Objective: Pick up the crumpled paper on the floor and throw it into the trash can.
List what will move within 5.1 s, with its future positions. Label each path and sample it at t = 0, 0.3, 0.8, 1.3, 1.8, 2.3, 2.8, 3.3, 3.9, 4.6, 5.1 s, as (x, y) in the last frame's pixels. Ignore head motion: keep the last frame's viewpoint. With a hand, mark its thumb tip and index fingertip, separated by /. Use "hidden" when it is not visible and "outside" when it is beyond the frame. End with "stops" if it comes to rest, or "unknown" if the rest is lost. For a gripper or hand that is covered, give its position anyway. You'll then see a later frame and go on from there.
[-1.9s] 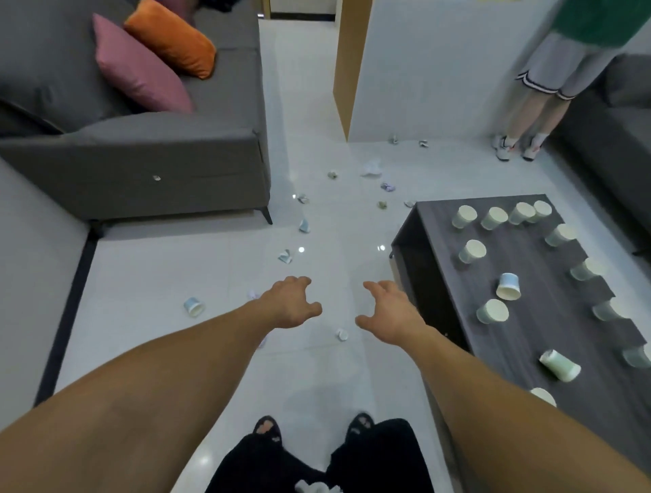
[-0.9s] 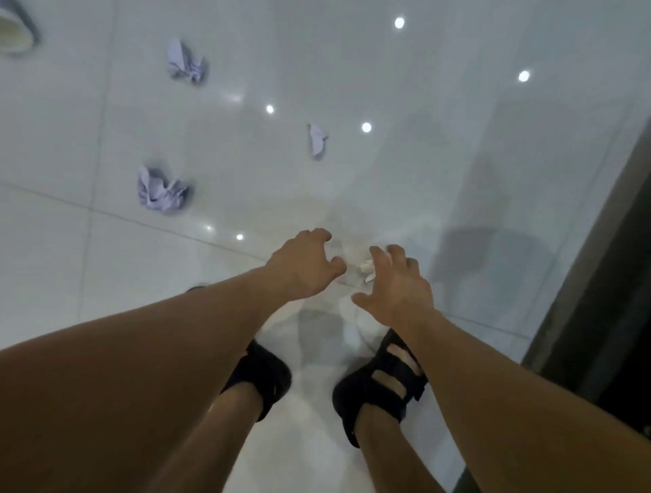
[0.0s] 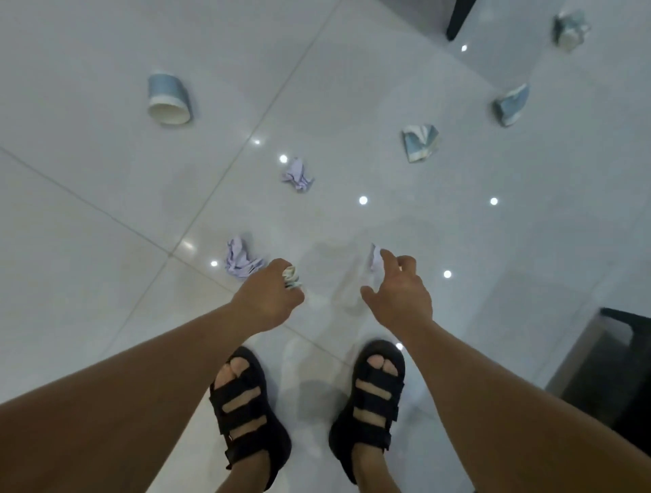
crumpled white paper wad: (291, 276) (301, 281) (183, 290) hidden hidden hidden hidden hidden hidden outside hidden
small lilac paper scrap: (375, 263) (372, 249) (259, 278) hidden hidden hidden hidden hidden hidden hidden hidden
left hand: (295, 291)/(281, 293) (308, 287)/(302, 277) (178, 315)/(167, 273) unknown
right hand: (365, 285)/(385, 248) (371, 260)/(371, 243) (251, 286)/(235, 247) unknown

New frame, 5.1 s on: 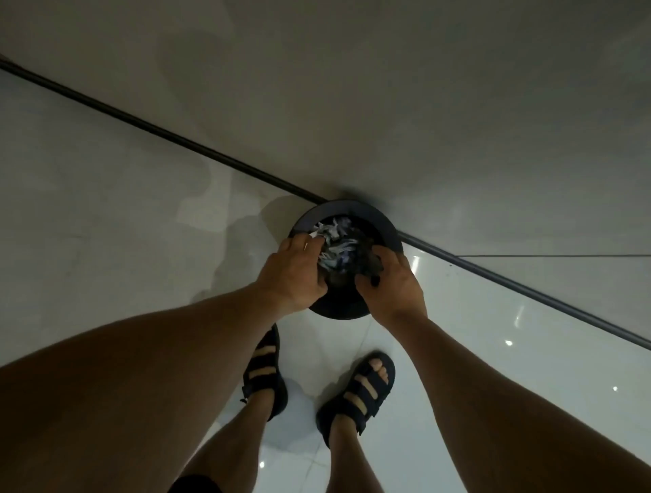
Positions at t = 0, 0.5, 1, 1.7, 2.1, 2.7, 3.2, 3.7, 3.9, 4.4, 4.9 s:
left hand: (324, 279)/(320, 235) (525, 385)/(499, 170) unknown
right hand: (359, 274)/(373, 248) outside unknown

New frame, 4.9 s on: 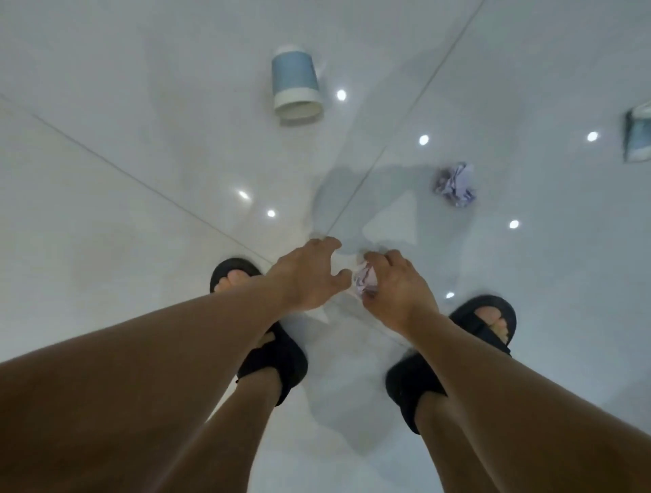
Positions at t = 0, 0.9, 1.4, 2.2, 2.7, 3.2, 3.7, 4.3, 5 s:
large crumpled purple paper: (365, 278) (190, 158) hidden hidden hidden hidden hidden hidden outside
blue and white paper cup: (296, 84) (281, 80) hidden hidden hidden hidden hidden outside outside
left hand: (351, 270)/(338, 237) (209, 166)/(204, 159) unknown
right hand: (367, 289)/(366, 253) (265, 113)/(266, 51) unknown

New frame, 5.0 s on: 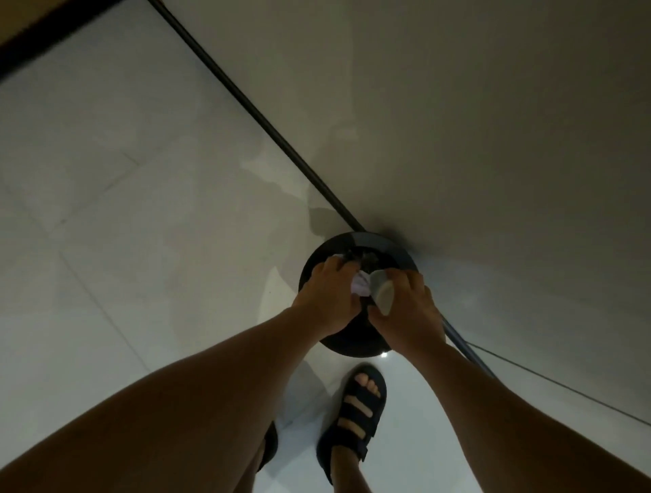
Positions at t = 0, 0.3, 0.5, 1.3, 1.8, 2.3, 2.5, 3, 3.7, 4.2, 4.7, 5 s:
large crumpled purple paper: (360, 284) (345, 271) (345, 271) hidden hidden hidden hidden hidden hidden hidden hidden hidden
blue and white paper cup: (381, 290) (370, 267) (370, 267) hidden hidden hidden hidden hidden hidden hidden hidden hidden
left hand: (361, 297)/(357, 260) (347, 303)/(343, 251) (337, 303)/(329, 241) unknown
right hand: (366, 307)/(387, 270) (365, 310)/(382, 275) (376, 328)/(400, 282) unknown

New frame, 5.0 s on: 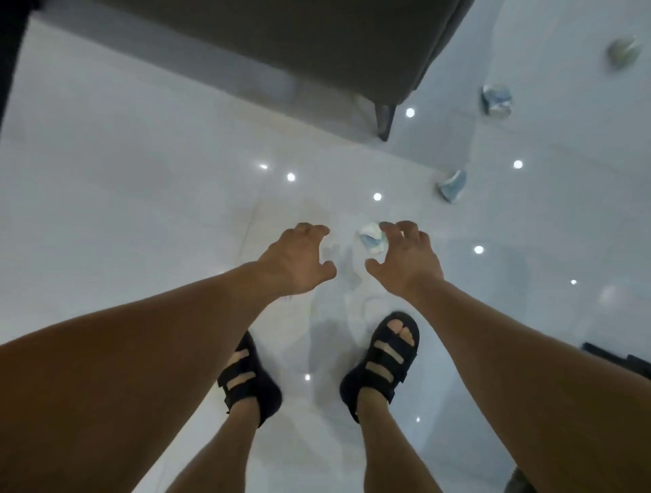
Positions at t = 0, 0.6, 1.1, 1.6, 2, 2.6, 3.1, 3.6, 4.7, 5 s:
crushed blue and white paper cup: (372, 238) (324, 239) (243, 249) (209, 262) outside hidden hidden hidden hidden hidden
small crumpled purple paper: (278, 292) (278, 292) (278, 292) (276, 273) outside hidden hidden hidden hidden hidden
left hand: (335, 262)/(325, 223) (332, 246)/(325, 235) (247, 255)/(236, 238) (211, 271)/(203, 248) outside unknown
right hand: (367, 258)/(384, 221) (321, 256)/(329, 220) (275, 301)/(272, 268) (280, 280)/(270, 260) outside unknown

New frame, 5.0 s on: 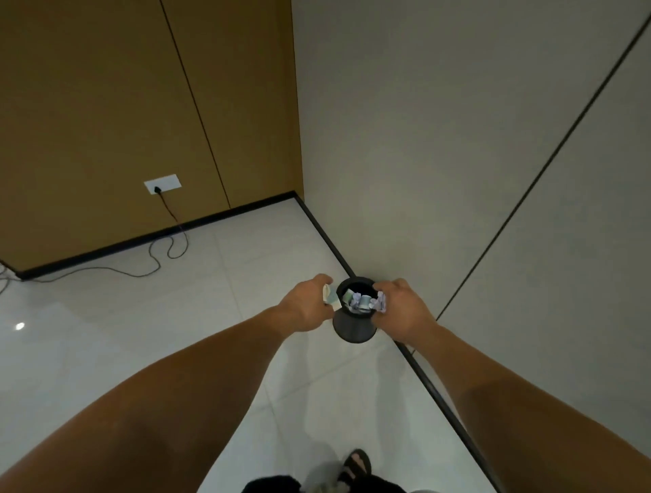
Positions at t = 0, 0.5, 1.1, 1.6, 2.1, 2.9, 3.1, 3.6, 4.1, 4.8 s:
crushed blue and white paper cup: (330, 294) (352, 226) (355, 261) hidden hidden hidden hidden hidden hidden hidden
small crumpled purple paper: (380, 302) (378, 237) (362, 271) hidden hidden hidden hidden hidden hidden hidden
left hand: (332, 309)/(329, 278) (350, 229)/(350, 214) (355, 265)/(358, 257) (352, 299)/(360, 288) (351, 255)/(358, 246) (384, 394)/(431, 399) outside unknown
right hand: (376, 313)/(375, 292) (374, 245)/(378, 233) (359, 273)/(363, 270) (355, 303)/(362, 298) (357, 266)/(370, 264) (357, 438)/outside outside unknown

